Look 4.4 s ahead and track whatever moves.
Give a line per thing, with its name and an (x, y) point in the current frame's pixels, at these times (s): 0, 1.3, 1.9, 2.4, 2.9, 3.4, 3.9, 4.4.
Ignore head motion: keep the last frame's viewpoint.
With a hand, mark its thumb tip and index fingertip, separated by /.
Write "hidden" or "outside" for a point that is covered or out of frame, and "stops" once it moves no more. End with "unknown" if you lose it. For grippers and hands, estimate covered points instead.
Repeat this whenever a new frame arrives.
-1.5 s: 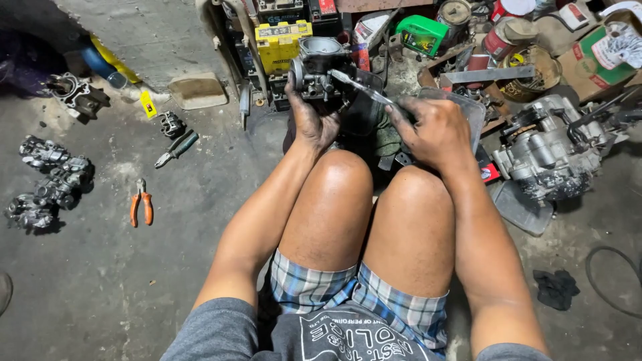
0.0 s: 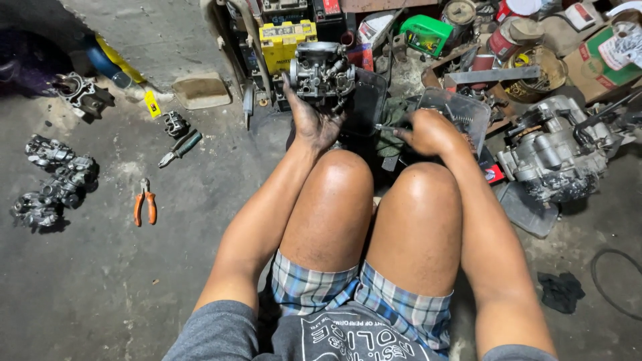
metal carburetor: (321, 75) (332, 72) (321, 69) (312, 67) (309, 68) (316, 68) (332, 72) (331, 71)
green-handled screwdriver: (389, 127) (391, 96) (379, 97) (375, 100) (370, 111) (389, 102) (388, 126) (401, 112)
left hand: (282, 78)/(333, 65) (308, 70)/(314, 57) (313, 65)/(320, 63) (327, 85)/(292, 82) (331, 81)/(293, 81) (319, 68)/(297, 73) (302, 68)/(336, 57) (306, 60)/(323, 72)
right hand: (396, 132)/(405, 123) (405, 105)/(409, 102) (392, 112)/(394, 106) (389, 117)/(389, 120) (381, 127)/(377, 122) (394, 122)/(392, 114) (393, 130)/(397, 127) (408, 129)/(415, 120)

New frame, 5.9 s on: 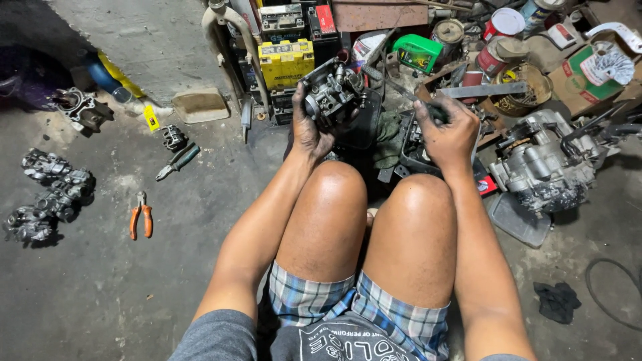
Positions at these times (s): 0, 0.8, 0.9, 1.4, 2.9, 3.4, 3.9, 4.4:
metal carburetor: (333, 93) (328, 88) (327, 89) (328, 88) (338, 85) (327, 83) (322, 83) (315, 85)
green-handled screwdriver: (411, 97) (384, 129) stops
orange and black screwdriver: (456, 151) (456, 151) (456, 151) (456, 151) (464, 120) (407, 109) (404, 107) (397, 107)
left hand: (298, 82)/(329, 80) (303, 88)/(329, 78) (301, 92)/(327, 80) (297, 91)/(328, 78) (307, 89)/(332, 72) (309, 90)/(328, 77) (305, 85)/(323, 82) (304, 90)/(319, 91)
right hand: (419, 104)/(426, 111) (396, 137)/(394, 128) (396, 134)/(397, 122) (395, 137)/(399, 121) (470, 132)/(477, 122) (413, 123)/(419, 109) (407, 119)/(415, 106) (401, 119)/(408, 105)

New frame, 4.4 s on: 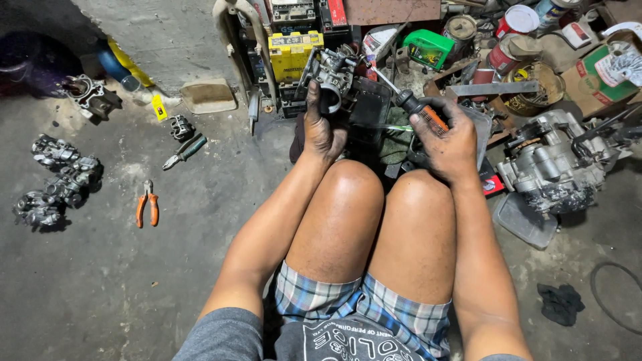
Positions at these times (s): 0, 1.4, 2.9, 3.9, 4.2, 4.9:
metal carburetor: (329, 77) (345, 82) (351, 95) (351, 93) (352, 93) (342, 87)
orange and black screwdriver: (411, 102) (410, 108) (409, 132) (409, 131) (410, 125) (414, 109)
left hand: (318, 83)/(332, 84) (342, 82)/(341, 86) (347, 109)/(344, 103) (342, 109)/(342, 105) (348, 107)/(348, 104) (340, 91)/(336, 102)
right hand: (415, 115)/(423, 101) (407, 125)/(422, 102) (415, 130)/(414, 132) (408, 139)/(407, 136) (406, 136)/(411, 126) (430, 115)/(433, 111)

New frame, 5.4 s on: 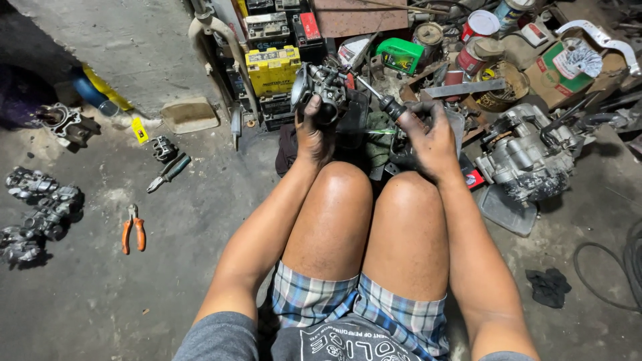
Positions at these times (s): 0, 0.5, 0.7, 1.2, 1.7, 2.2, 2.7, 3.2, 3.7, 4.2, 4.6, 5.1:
metal carburetor: (320, 91) (318, 92) (319, 93) (319, 93) (319, 93) (321, 91) (317, 86) (319, 85) (316, 85) (317, 83) (317, 83) (313, 80)
orange and black screwdriver: (390, 105) (391, 104) (392, 103) (393, 103) (394, 106) (396, 100) (391, 96) (392, 97) (390, 95) (392, 93) (391, 91) (388, 87)
left hand: (317, 97)/(314, 95) (315, 96)/(314, 96) (316, 101)/(314, 100) (314, 102)/(313, 101) (316, 102)/(315, 101) (315, 99)/(318, 104) (311, 95)/(317, 100) (314, 93)/(319, 99) (308, 94)/(316, 98) (312, 90)/(319, 95) (313, 88)/(321, 96) (307, 84)/(317, 93)
right hand: (401, 114)/(412, 109) (397, 124)/(417, 106) (409, 115)/(412, 111) (415, 109)/(414, 117) (421, 113)/(412, 124) (418, 108)/(421, 106) (402, 112)/(415, 105) (409, 105)/(406, 114) (420, 98)/(412, 109) (408, 101)/(417, 100) (401, 107)/(422, 94) (400, 103)/(416, 97)

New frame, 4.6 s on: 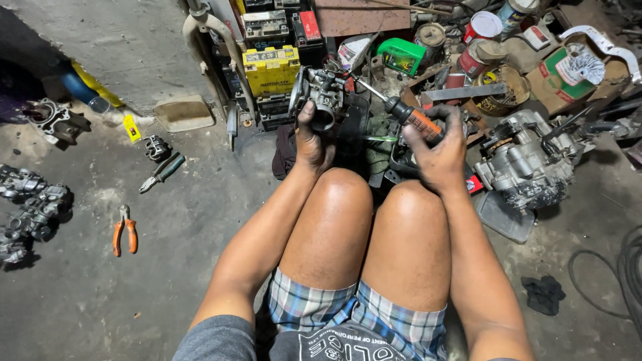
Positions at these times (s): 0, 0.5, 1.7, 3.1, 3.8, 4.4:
right hand: (407, 125)/(429, 112) (406, 122)/(423, 115) (407, 123)/(421, 116) (428, 126)/(417, 124) (423, 127)/(422, 128) (416, 123)/(415, 121)

